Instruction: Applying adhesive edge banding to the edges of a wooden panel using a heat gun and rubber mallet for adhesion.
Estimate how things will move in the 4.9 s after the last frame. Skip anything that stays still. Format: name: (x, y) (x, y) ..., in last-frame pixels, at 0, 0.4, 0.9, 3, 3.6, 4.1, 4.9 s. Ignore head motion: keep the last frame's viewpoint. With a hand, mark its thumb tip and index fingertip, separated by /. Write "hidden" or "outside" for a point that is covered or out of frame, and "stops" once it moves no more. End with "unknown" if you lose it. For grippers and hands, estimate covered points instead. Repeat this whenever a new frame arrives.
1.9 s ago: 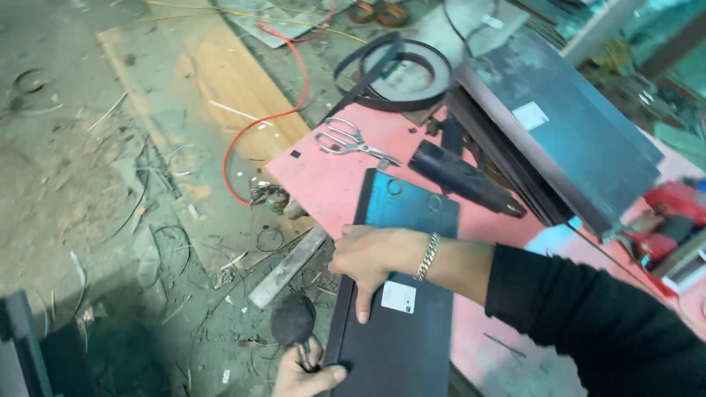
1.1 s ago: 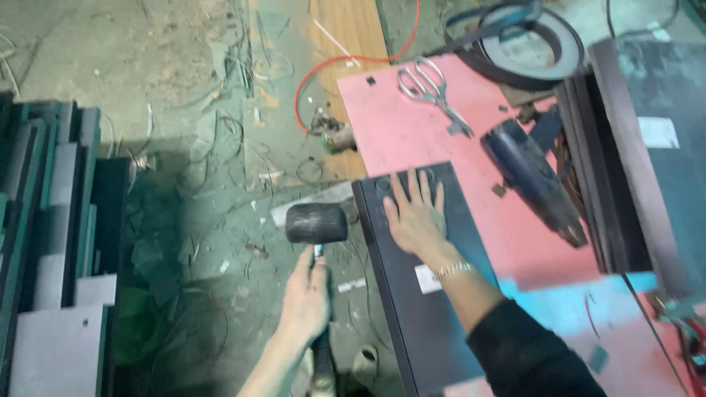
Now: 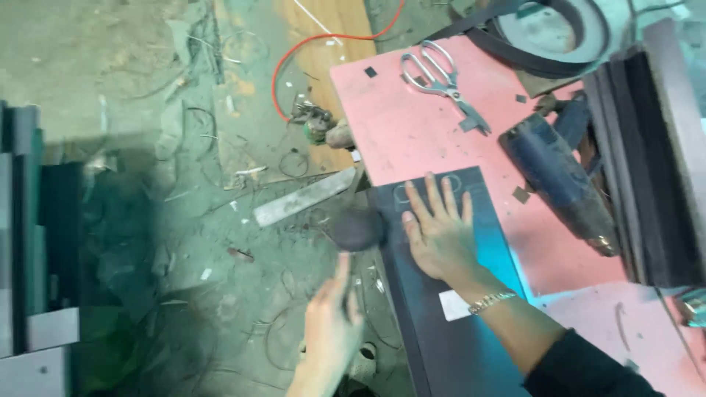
black rubber mallet: (347, 281) (357, 307) (372, 343) outside outside (385, 394) (335, 245)
dark wooden panel with white label and two round holes: (457, 302) (453, 303) (459, 298) (471, 309) (471, 313) (476, 310) (473, 298)
left hand: (349, 296)/(343, 252) (359, 317)/(356, 282) (368, 354)/(372, 316) outside outside (386, 392)/(392, 364) (335, 256)/(355, 213)
right hand: (408, 217)/(407, 185) (411, 217)/(413, 184) (448, 298)/(457, 255) (459, 308)/(468, 260) (459, 302)/(469, 253) (460, 298)/(471, 252) (455, 294)/(468, 251)

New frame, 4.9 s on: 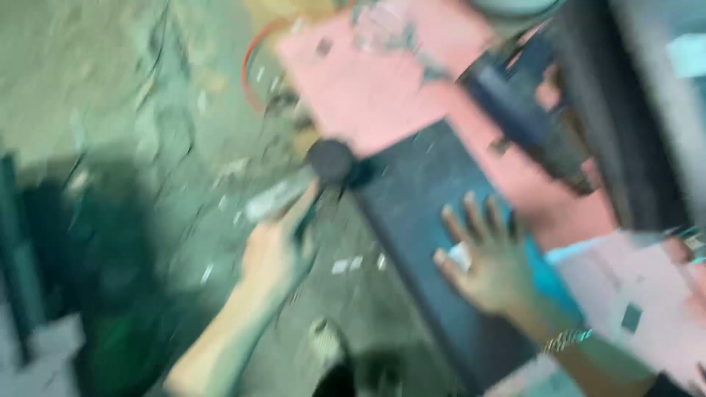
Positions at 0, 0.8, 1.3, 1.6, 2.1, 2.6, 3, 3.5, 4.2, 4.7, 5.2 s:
black rubber mallet: (302, 218) (312, 167) (324, 187) (348, 216) (367, 260) (385, 298) (395, 337) (408, 377) (418, 374) (376, 284) (301, 174)
dark wooden panel with white label and two round holes: (458, 256) (460, 223) (466, 217) (456, 217) (457, 208) (447, 210) (440, 209) (442, 202) (445, 197) (445, 204) (453, 211)
left hand: (305, 230)/(318, 182) (319, 176)/(329, 134) (325, 216)/(338, 160) (340, 234)/(359, 179) (362, 284)/(380, 225) (381, 322)/(402, 272) (389, 352)/(420, 307) outside/(430, 350) outside/(446, 358) (387, 302)/(410, 257) (317, 189)/(318, 149)
right hand: (440, 254)/(448, 208) (439, 208)/(450, 168) (439, 212)/(447, 168) (442, 206)/(451, 163) (441, 212)/(448, 168) (445, 212)/(450, 168) (444, 212)/(451, 168) (444, 214)/(450, 169) (452, 211)/(456, 165) (453, 207)/(455, 167) (450, 206)/(454, 168)

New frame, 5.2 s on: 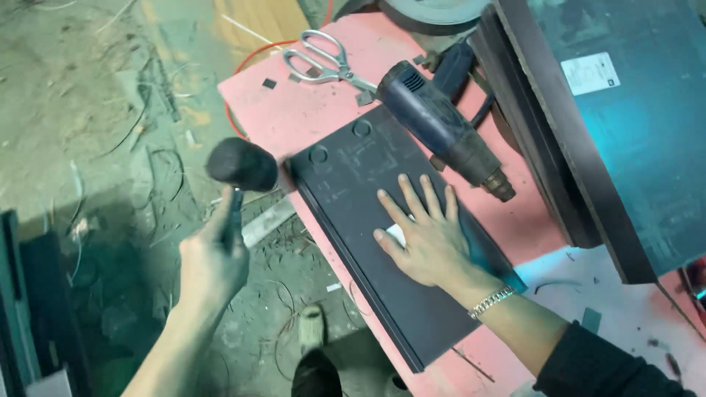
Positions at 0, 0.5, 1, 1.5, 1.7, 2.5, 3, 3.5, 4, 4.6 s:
black rubber mallet: (229, 224) (419, 260) outside stops
dark wooden panel with white label and two round holes: (399, 236) (389, 222) (420, 228) (420, 228) (420, 228) (395, 230) (392, 241) (371, 273) (363, 280) (360, 280)
black snap-off knife blade: hidden outside outside outside outside (418, 276) (442, 220) (414, 243) (507, 352) (534, 337)
left hand: (238, 239)/(236, 201) (432, 275)/(437, 265) outside outside outside (371, 275)/(351, 271) (432, 226)/(427, 227) (392, 231)/(380, 232) (476, 292)/(470, 280) (481, 329)/(498, 330)
right hand: (376, 238)/(382, 198) (456, 357)/(459, 337) outside outside outside (407, 321)/(451, 326) (353, 263)/(336, 264) (385, 322)/(387, 344) (435, 228)/(449, 227) (450, 228)/(472, 232)

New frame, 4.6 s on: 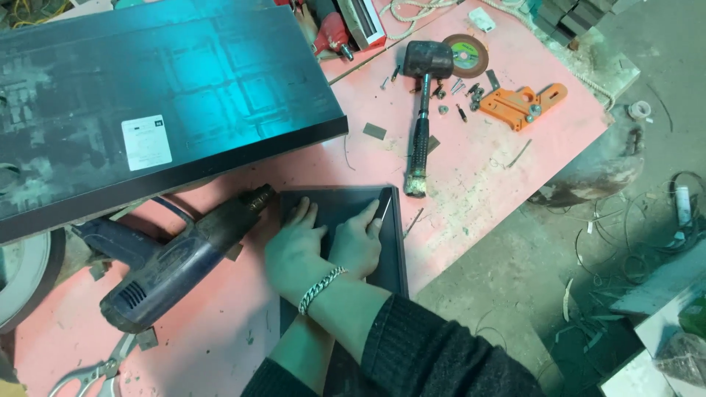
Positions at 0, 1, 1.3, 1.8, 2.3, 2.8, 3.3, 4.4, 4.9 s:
dark wooden panel with white label and two round holes: (342, 303) (338, 309) (341, 294) (345, 283) (348, 271) (343, 292) (289, 269) (307, 361) (319, 349)
black snap-off knife blade: (383, 210) (383, 229) (382, 284) (378, 391) outside outside outside outside hidden
left hand: (378, 220)/(377, 201) (380, 243)/(378, 220) (377, 293)/(383, 287) outside/(379, 376) outside outside outside outside (409, 316)/(433, 287)
right hand: (291, 236)/(294, 212) (294, 257)/(291, 209) (290, 258)/(287, 209) (294, 295)/(293, 217) (292, 283)/(295, 219) (321, 232)/(344, 186) (381, 239)/(380, 203) outside/(423, 393) outside

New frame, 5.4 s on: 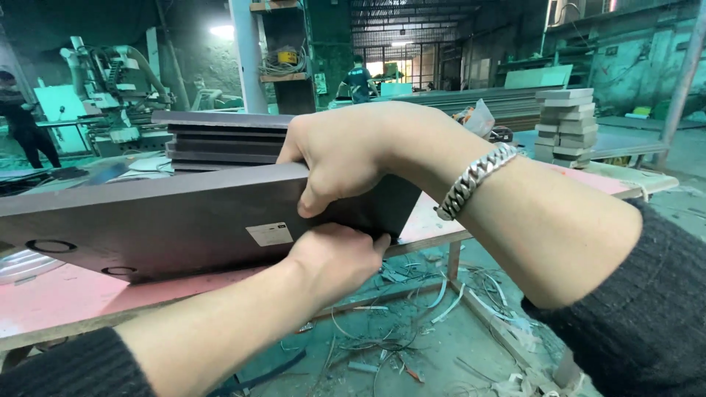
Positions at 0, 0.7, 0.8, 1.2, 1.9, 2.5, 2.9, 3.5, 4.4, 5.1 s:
dark wooden panel with white label and two round holes: (215, 221) (227, 216) (229, 217) (227, 223) (228, 213) (253, 206) (260, 193) (228, 183) (263, 246) (287, 239)
black snap-off knife blade: hidden hidden hidden hidden hidden (119, 279) (98, 276) (90, 291) (61, 300) (61, 300)
left hand: (357, 256)/(378, 241) (343, 264)/(359, 259) (351, 258)/(362, 254) (315, 264)/(323, 263) (137, 287)/(171, 284) (8, 303)/(74, 285) (37, 279)/(90, 271) (88, 172)/(87, 187) (46, 323)/(44, 369) (190, 242)/(206, 240)
right hand: (309, 210)/(295, 211) (319, 203)/(316, 207) (320, 204)/(316, 208) (322, 209)/(317, 214) (328, 204)/(335, 197) (334, 199)/(336, 194) (337, 185)/(339, 170) (222, 118)/(270, 121) (326, 216)/(343, 234) (297, 191)/(326, 198)

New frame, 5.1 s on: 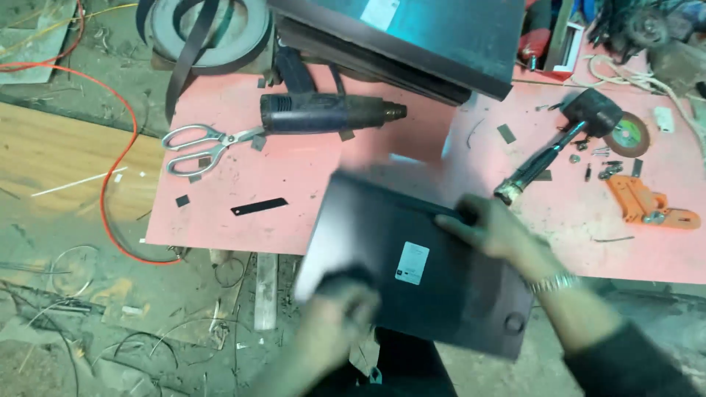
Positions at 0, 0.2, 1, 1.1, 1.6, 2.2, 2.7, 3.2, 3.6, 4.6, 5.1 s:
dark wooden panel with white label and two round holes: (417, 265) (411, 251) (401, 244) (394, 246) (382, 244) (383, 244) (387, 246) (392, 246) (386, 239) (394, 247) (393, 239)
left hand: (367, 303)/(375, 294) (332, 222)/(333, 210) (321, 204)/(319, 200) (317, 201)/(316, 197) (308, 192)/(309, 191) (311, 194)/(309, 200) (310, 193)/(309, 195) (301, 196)/(299, 199) (299, 187)/(299, 190) (347, 198)/(340, 203) (374, 200)/(369, 203)
right hand: (440, 218)/(460, 226) (413, 207)/(430, 200) (343, 200)/(342, 195) (337, 200)/(337, 195) (317, 197)/(316, 193) (318, 194)/(316, 195) (319, 189)/(322, 191) (306, 195)/(308, 197) (325, 189)/(326, 189) (362, 192)/(357, 196) (394, 198)/(393, 191)

